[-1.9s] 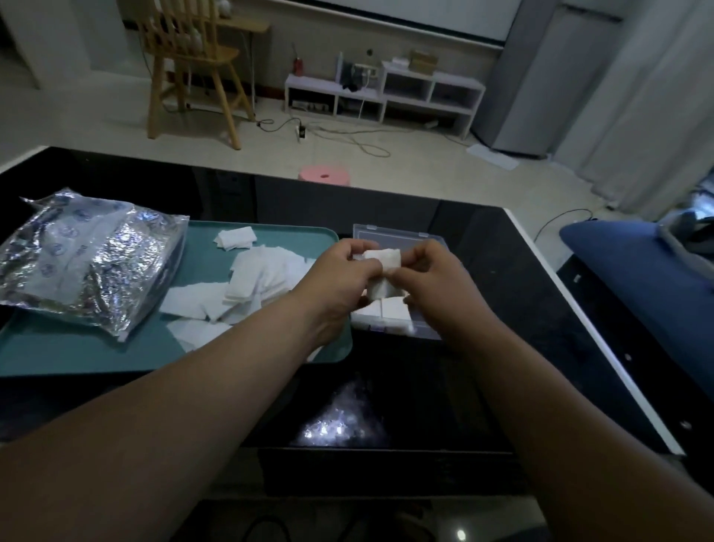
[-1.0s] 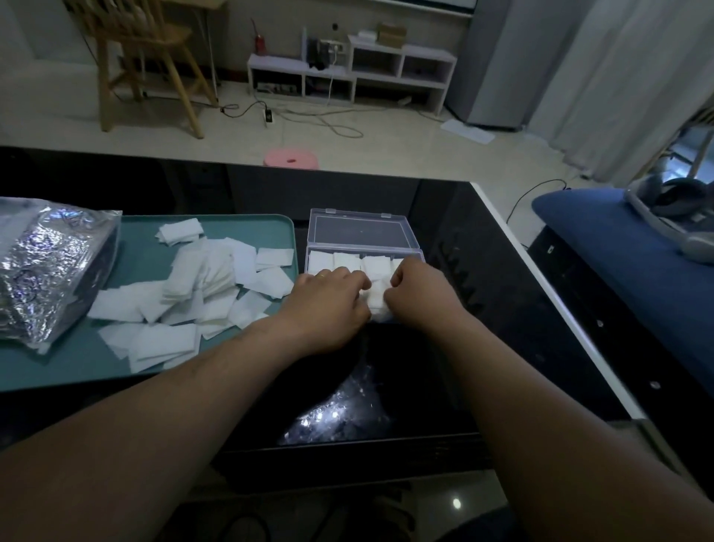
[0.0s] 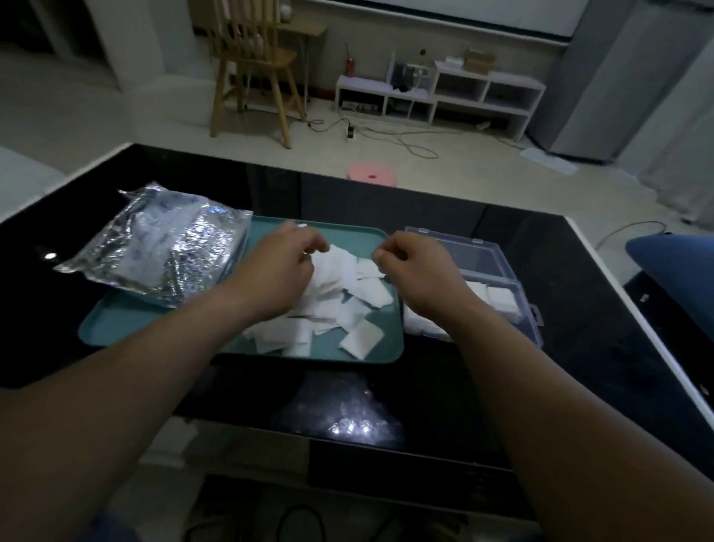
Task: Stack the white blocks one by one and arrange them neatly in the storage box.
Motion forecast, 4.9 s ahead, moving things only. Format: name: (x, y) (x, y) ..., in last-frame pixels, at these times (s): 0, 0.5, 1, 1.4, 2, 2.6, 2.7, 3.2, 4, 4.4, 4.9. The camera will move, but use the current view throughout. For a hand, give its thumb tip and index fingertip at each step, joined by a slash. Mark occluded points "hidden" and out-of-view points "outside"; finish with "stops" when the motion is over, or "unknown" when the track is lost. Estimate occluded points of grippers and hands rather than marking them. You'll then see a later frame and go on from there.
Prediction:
stack of white square pads: hidden hidden (304, 327) (309, 300) (322, 266) (278, 250) (284, 253) (281, 266) (272, 273) (270, 280) (261, 277)
white square pad: (361, 340) (361, 340) (361, 340) (361, 340) (361, 340) (361, 340) (361, 340) (350, 319) hidden hidden hidden
left hand: (301, 258)/(325, 252) (290, 337)/(294, 311) (288, 337)/(301, 314) (312, 314)/(305, 295) (316, 233)/(324, 254) (308, 253)/(305, 241) (311, 246)/(308, 237) (312, 255)/(309, 256) (286, 231)/(293, 242) (288, 243)/(293, 248) (279, 243)/(280, 244)
right hand: (381, 250)/(377, 261) (366, 303)/(340, 298) (358, 315)/(352, 307) (357, 289)/(354, 290) (324, 263)/(328, 272) (364, 298)/(348, 296) (373, 334)/(349, 323) (342, 318)/(355, 317) (316, 280)/(317, 282) (301, 348)/(308, 315) (282, 342)/(290, 323)

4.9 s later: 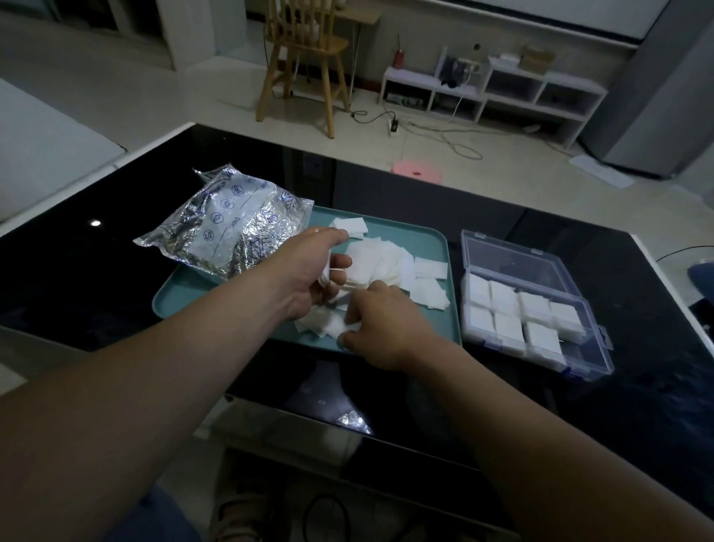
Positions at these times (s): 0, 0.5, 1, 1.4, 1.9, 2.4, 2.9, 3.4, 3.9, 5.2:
stack of white square pads: (326, 269) (322, 267) (367, 282) (380, 277) (395, 282) (415, 301) (351, 272) (346, 272) (351, 271) (500, 304)
left hand: (348, 236)/(347, 238) (343, 230)/(346, 231) (391, 264)/(380, 258) (408, 231)/(401, 241) (413, 246)/(424, 260) (415, 247)/(451, 282) (368, 247)/(370, 248) (360, 243)/(365, 249) (372, 253)/(375, 254) (501, 260)/(529, 291)
right hand: (341, 336)/(349, 318) (366, 311)/(373, 309) (371, 291)/(373, 292) (415, 255)/(402, 259) (401, 285)/(421, 269) (395, 333)/(423, 299) (440, 291)/(431, 289) (383, 313)/(383, 293) (426, 283)/(420, 286) (470, 324)/(501, 300)

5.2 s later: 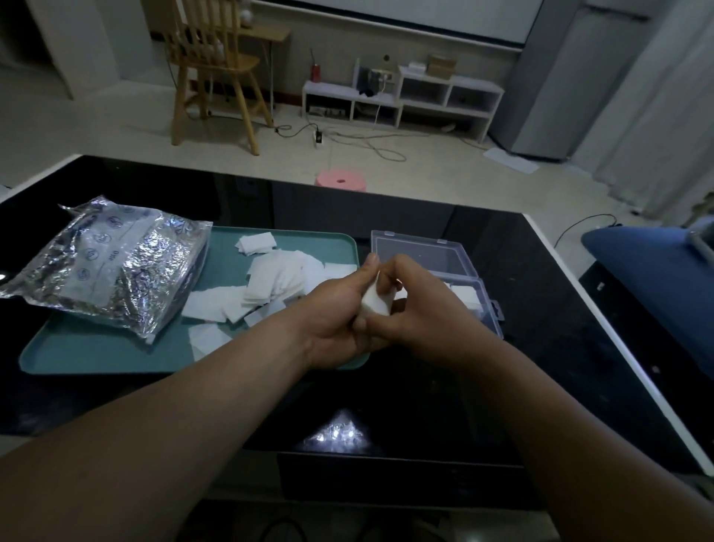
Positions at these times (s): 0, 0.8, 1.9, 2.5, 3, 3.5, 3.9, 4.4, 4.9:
stack of white square pads: (377, 297) (398, 285) (478, 310) (471, 322) (469, 333) (467, 326) stops
left hand: (378, 255)/(409, 280) (390, 278)/(413, 270) (458, 329)/(449, 329) (458, 333)/(456, 314) (471, 344)/(469, 317) (292, 288)/(287, 280) (286, 283)/(258, 268) (252, 255)/(268, 249) (263, 266)/(280, 256)
right hand: (353, 321)/(381, 293) (410, 282)/(420, 283) (487, 308)/(492, 303) (483, 310)/(483, 300) (474, 321)/(478, 320) (331, 274)/(326, 277) (303, 271)/(297, 269) (309, 261)/(301, 257) (286, 272)/(293, 261)

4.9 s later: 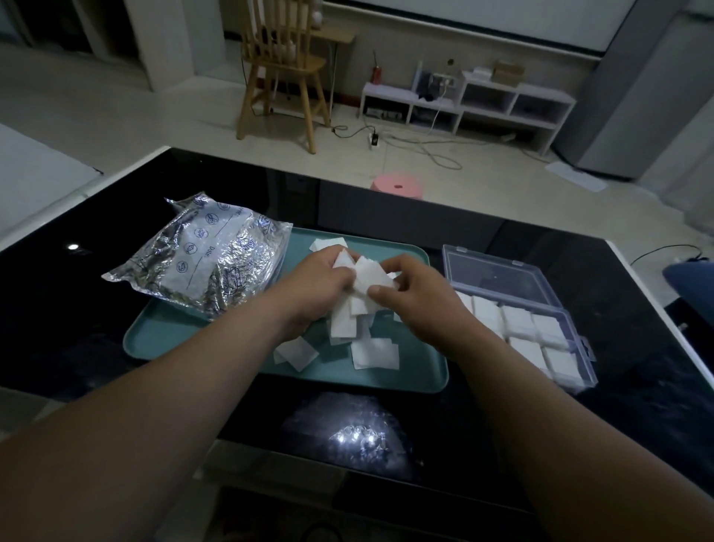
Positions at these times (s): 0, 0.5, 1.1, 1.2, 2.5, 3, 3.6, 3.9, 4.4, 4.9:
stack of white square pads: (355, 275) (334, 248) (362, 273) (361, 277) (368, 288) (372, 288) (363, 297) (367, 304) (367, 292) (379, 290)
left hand: (349, 276)/(366, 268) (331, 244)/(349, 218) (350, 238)/(370, 238) (350, 241)/(371, 242) (378, 259)/(396, 260) (374, 248)/(390, 255) (365, 245)/(397, 274) (374, 247)/(400, 278) (373, 279)/(397, 278) (372, 269)/(375, 268)
right hand: (372, 285)/(377, 274) (403, 265)/(400, 276) (374, 277)/(369, 283) (371, 277)/(376, 291) (379, 287)/(384, 282) (390, 281)/(406, 287) (350, 326)/(379, 307) (345, 336)/(374, 303) (381, 279)/(376, 287) (387, 284)/(393, 290)

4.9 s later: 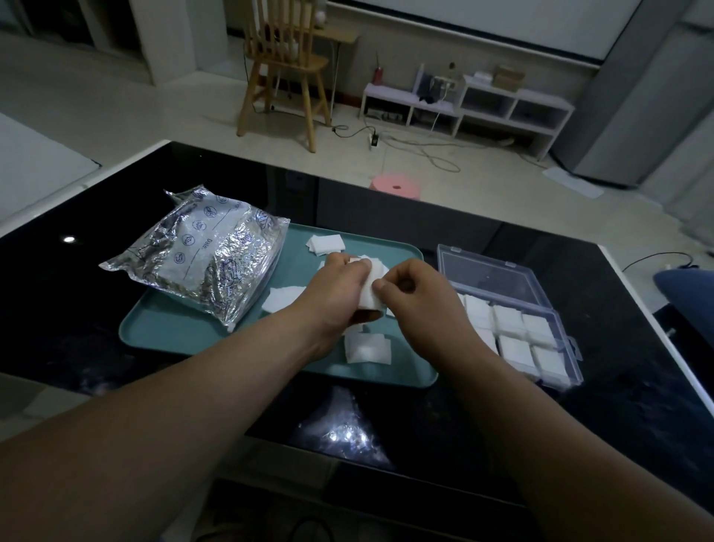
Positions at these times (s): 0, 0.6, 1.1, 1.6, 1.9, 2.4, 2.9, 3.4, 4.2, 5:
stack of white square pads: (371, 284) (489, 255) (467, 297) (464, 301) (457, 294) stops
stack of white square pads: hidden hidden hidden hidden hidden hidden (352, 293) (343, 271) (333, 258) (361, 280)
left hand: (365, 265)/(369, 264) (425, 230)/(425, 212) (434, 293)/(444, 289) (450, 304)/(457, 301) (421, 300)/(434, 293) (354, 302)/(341, 284) (351, 296)/(347, 290) (341, 261)/(339, 273) (326, 254)/(341, 255) (378, 260)/(377, 262)
right hand: (380, 279)/(385, 286) (490, 255)/(502, 254) (467, 297)/(475, 294) (466, 298)/(462, 299) (452, 273)/(445, 275) (358, 299)/(353, 278) (380, 280)/(383, 297) (410, 263)/(395, 266) (379, 270)/(380, 284) (372, 269)/(373, 295)

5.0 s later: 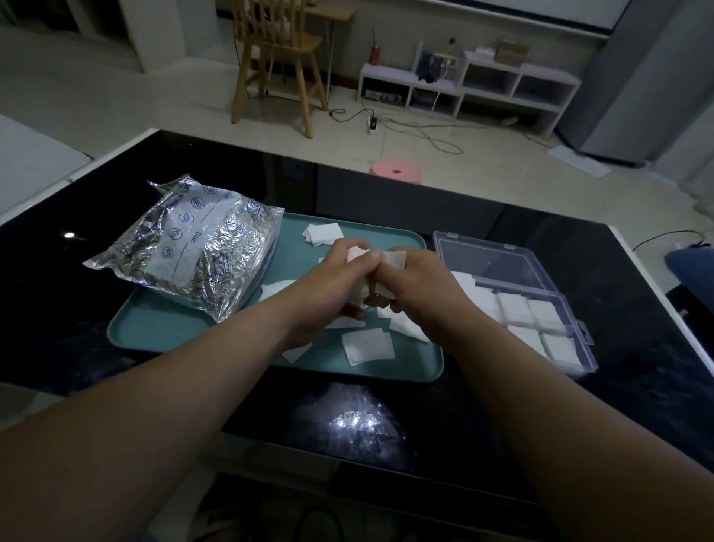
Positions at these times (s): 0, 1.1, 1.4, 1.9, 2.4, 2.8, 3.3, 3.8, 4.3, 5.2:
stack of white square pads: (361, 272) (331, 256) (347, 265) (378, 286) (385, 296) (411, 282) (496, 276) (492, 288) (483, 300) hidden
left hand: (379, 250)/(377, 251) (334, 251)/(346, 227) (350, 226)/(374, 250) (379, 232)/(406, 269) (388, 233)/(413, 270) (427, 240)/(436, 257) (508, 241)/(526, 244) (475, 303)/(464, 309) (479, 317)/(483, 297) (325, 282)/(332, 262)
right hand: (372, 259)/(374, 286) (386, 270)/(391, 297) (351, 270)/(372, 246) (356, 320)/(388, 282) (365, 322)/(390, 290) (426, 277)/(433, 263) (507, 271)/(513, 272) (502, 284)/(509, 280) (488, 290)/(485, 288) (397, 293)/(397, 251)

